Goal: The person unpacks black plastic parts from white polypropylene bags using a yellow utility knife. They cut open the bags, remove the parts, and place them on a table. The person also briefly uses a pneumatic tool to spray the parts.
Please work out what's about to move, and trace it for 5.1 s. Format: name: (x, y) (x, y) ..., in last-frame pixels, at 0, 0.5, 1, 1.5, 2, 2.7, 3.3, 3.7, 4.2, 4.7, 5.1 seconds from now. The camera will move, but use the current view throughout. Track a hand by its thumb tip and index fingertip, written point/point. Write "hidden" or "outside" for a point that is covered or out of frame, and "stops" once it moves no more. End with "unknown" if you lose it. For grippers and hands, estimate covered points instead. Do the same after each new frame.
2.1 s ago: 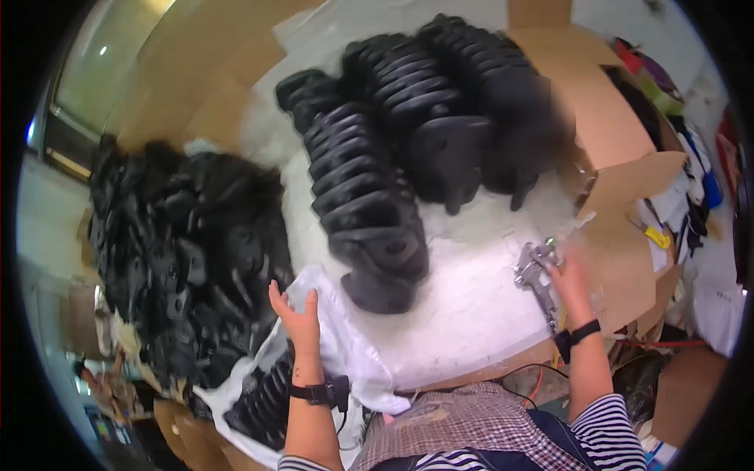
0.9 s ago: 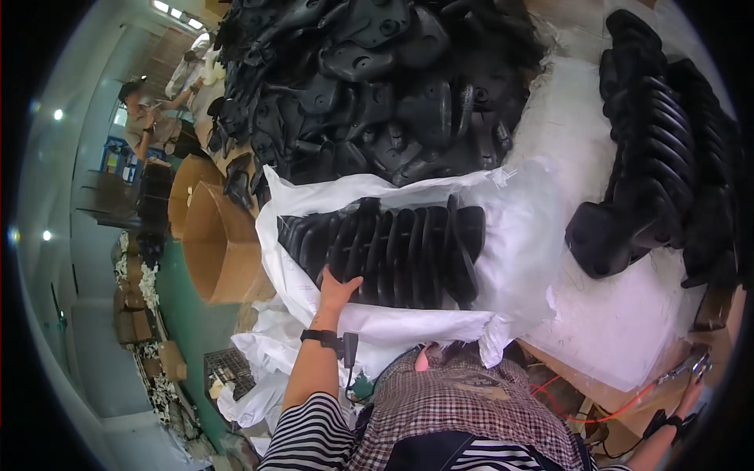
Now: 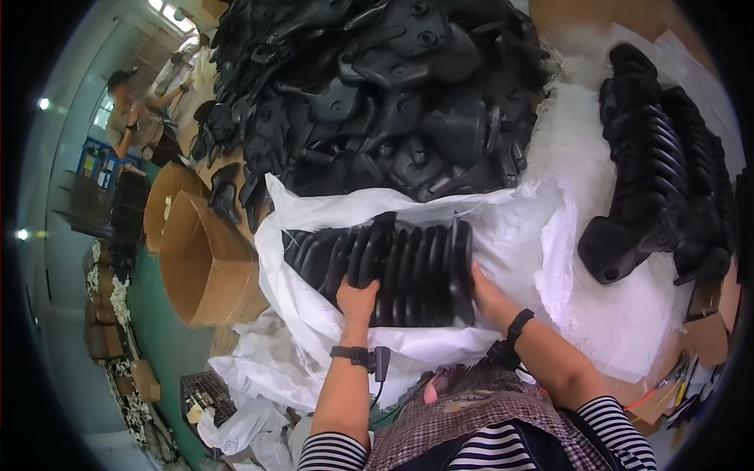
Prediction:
long stack of black saddle shells: (412, 273) (437, 313) (682, 349) (682, 293) (677, 289) (686, 288) (677, 287) (685, 286) (672, 277) (671, 289) (665, 294)
left hand: (374, 282)/(356, 274) (342, 320)/(327, 294) (657, 293)/(660, 238) (648, 288)/(638, 272) (640, 338)/(646, 311) (653, 366)/(663, 343) (686, 225)/(687, 191) (704, 230)/(713, 223) (627, 336)/(633, 303) (646, 342)/(653, 318) (624, 341)/(627, 307)
right hand: (471, 263)/(456, 266) (486, 355)/(498, 287) (624, 403)/(674, 376) (643, 349)/(666, 344) (641, 351)/(656, 348) (675, 330)/(677, 315) (655, 342)/(669, 306) (652, 340)/(669, 317) (665, 329)/(671, 310) (670, 342)/(666, 323) (660, 369)/(658, 353)

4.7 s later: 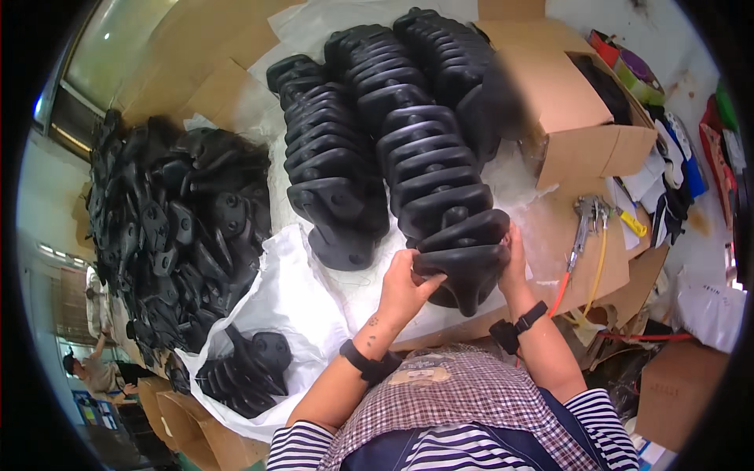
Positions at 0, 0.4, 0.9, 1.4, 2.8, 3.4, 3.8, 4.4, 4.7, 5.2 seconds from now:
white woven bag: (289, 318) (289, 318) (289, 318) (258, 359) (211, 357) stops
short stack of black saddle shells: (242, 371) (242, 371) (236, 378) (251, 384) (242, 398) (297, 306) (337, 272) (365, 253) (367, 261) (367, 263)
left hand: (441, 278)/(421, 256) (421, 295)/(396, 269) (258, 372)/(257, 370) (231, 423)/(221, 423) (236, 421)/(232, 413) (263, 309)/(259, 278) (309, 272)/(288, 246) (327, 246)/(320, 226) (291, 316)/(301, 285) (383, 336)/(328, 292)
right hand: (518, 229)/(498, 217) (531, 263)/(520, 248) (325, 357)/(322, 349) (282, 364)/(288, 363) (267, 415)/(267, 393) (315, 366)/(317, 320) (370, 331)/(390, 294) (374, 329)/(407, 286) (379, 334)/(416, 288) (400, 337)/(424, 300)

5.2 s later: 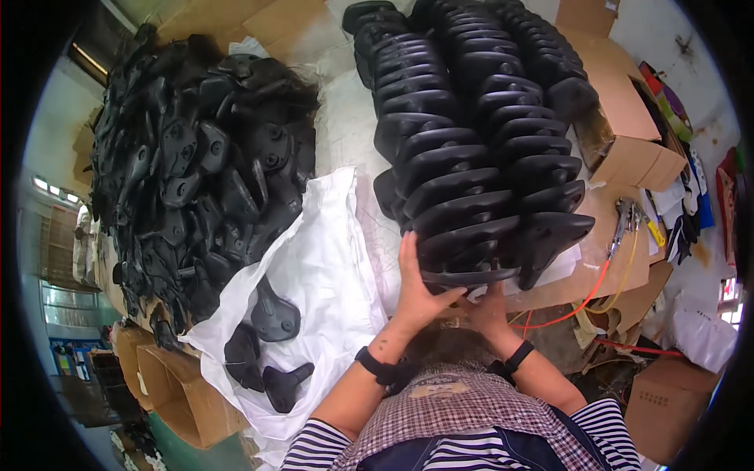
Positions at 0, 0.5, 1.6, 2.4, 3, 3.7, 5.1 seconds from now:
white woven bag: (316, 300) (316, 300) (316, 300) (182, 341) (220, 342) (221, 354) (254, 465)
black saddle shell: (275, 314) (275, 314) (281, 328) (314, 265) (370, 250) (347, 241) (347, 241)
black saddle shell: (244, 356) (244, 356) (246, 359) (202, 393) (199, 346) (283, 307) (352, 243)
black saddle shell: (284, 386) (284, 386) (284, 386) (284, 386) (284, 386) (284, 386) outside
black saddle shell: hidden hidden hidden hidden (229, 365) (322, 358) hidden
left hand: (460, 292)/(411, 236) (411, 301)/(380, 264) (262, 362)/(240, 355) (197, 381)/(191, 375) (218, 352)/(215, 349) (273, 343)/(277, 322) outside
right hand: (456, 300)/(489, 263) (472, 311)/(490, 281) (282, 321)/(288, 317) (312, 261)/(317, 263) (380, 228)/(372, 205) (283, 329)/(287, 308) (309, 313)/(293, 294)

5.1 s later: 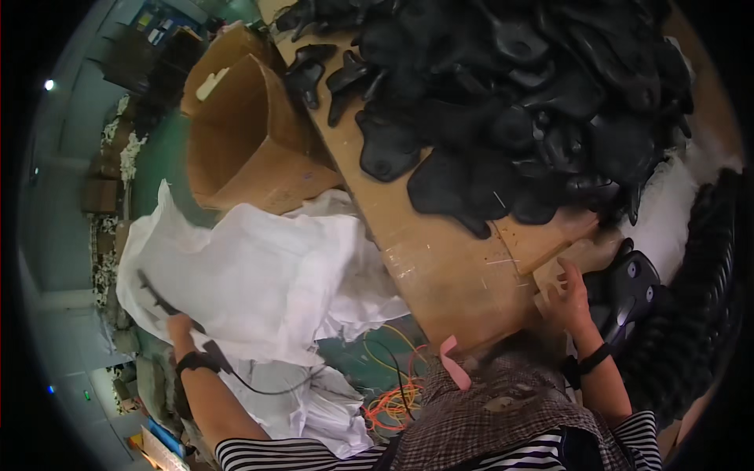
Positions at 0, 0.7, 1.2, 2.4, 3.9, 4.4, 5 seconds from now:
metal pneumatic spray gun: hidden hidden (628, 446) outside outside outside outside
white woven bag: (242, 277) (336, 370) (522, 468) hidden hidden hidden hidden
black saddle shell: (630, 286) (630, 286) (630, 286) hidden (611, 270) (651, 194) (627, 167)
black saddle shell: (165, 301) (487, 211) (667, 296) (684, 395) (703, 205) hidden hidden
black saddle shell: hidden (604, 336) (604, 336) (604, 336) (604, 336) (604, 336) (608, 316)
left hand: (187, 317)/(193, 319) (439, 268)/(439, 235) (705, 314)/(710, 282) (648, 321)/(655, 295) (601, 256)/(594, 236) (625, 215)/(621, 216) (596, 296)/(597, 285)
right hand: (552, 292)/(561, 263) (647, 415)/(659, 409) (615, 440)/(620, 448) outside outside outside outside

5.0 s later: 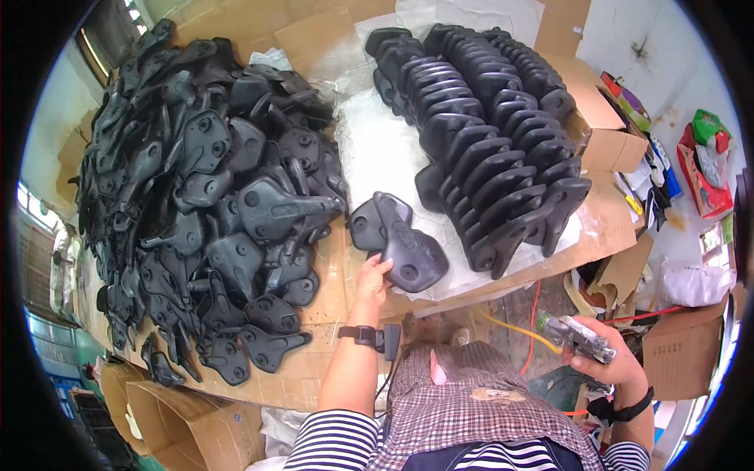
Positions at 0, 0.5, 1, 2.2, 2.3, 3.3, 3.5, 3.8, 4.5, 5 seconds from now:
metal pneumatic spray gun: (577, 337) (562, 308) (539, 324) (581, 336) (576, 328) (585, 344) (603, 368) (620, 383) (640, 365) (618, 341)
black saddle shell: (371, 224) (371, 224) (356, 228) (380, 225) (363, 227) (403, 218) (216, 106) hidden hidden hidden
black saddle shell: (411, 253) (234, 254) (236, 258) (236, 258) (236, 258) (236, 258) hidden hidden hidden hidden
black saddle shell: hidden hidden hidden hidden hidden (512, 232) (512, 232) (512, 232) (485, 215) (506, 262)
left hand: (390, 260)/(386, 253) (229, 293)/(235, 279) (333, 260)/(341, 258) (356, 238)/(347, 231) (339, 247)/(332, 237) (374, 222)/(369, 221) (217, 146)/(214, 151) (438, 224)/(431, 206) (427, 253)/(436, 240) (501, 265)/(496, 254)
right hand: (570, 364)/(568, 323) (554, 337)/(552, 294) (530, 350)/(531, 310) (573, 362)/(573, 321) (568, 353)/(569, 310) (574, 373)/(582, 330) (592, 393)/(602, 354) (612, 403)/(619, 370) (631, 384)/(638, 352) (616, 359)/(613, 329)

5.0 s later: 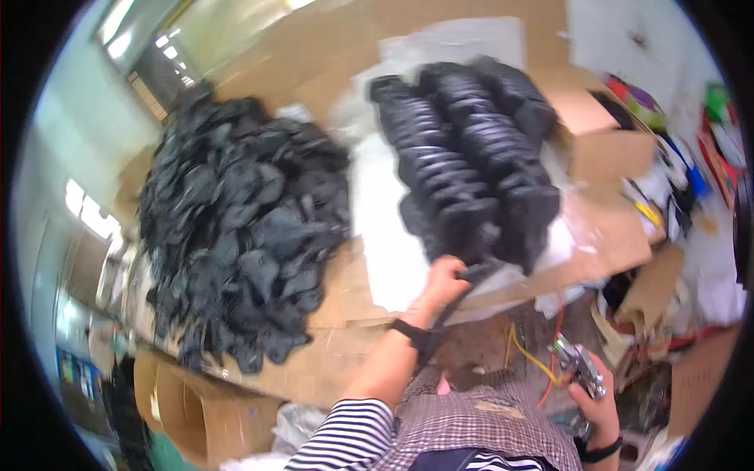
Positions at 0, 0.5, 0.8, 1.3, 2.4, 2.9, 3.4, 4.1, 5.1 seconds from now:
metal pneumatic spray gun: (578, 366) (560, 347) (567, 352) (580, 367) (559, 355) (583, 362) (585, 350) (605, 325) (591, 333)
black saddle shell: (465, 280) (367, 305) (283, 309) (303, 320) (303, 320) (303, 320) (303, 320) hidden hidden
black saddle shell: hidden (462, 235) (462, 235) (469, 241) (306, 241) hidden hidden hidden hidden
black saddle shell: hidden hidden hidden hidden (454, 231) (448, 230) (420, 241) (401, 244) (244, 195)
left hand: (464, 284)/(459, 274) (347, 310)/(342, 296) (315, 278)/(306, 267) (444, 245)/(440, 232) (295, 263)/(278, 258) (438, 235)/(432, 221) (383, 253)/(387, 239) (371, 264)/(369, 242) (327, 222)/(319, 217)
right hand: (569, 388)/(576, 352) (554, 368)/(555, 334) (559, 372)/(563, 337) (575, 388)/(582, 351) (550, 377)/(554, 342) (574, 385)/(584, 346) (577, 373)/(584, 336) (595, 355)/(602, 313) (578, 362)/(588, 322)

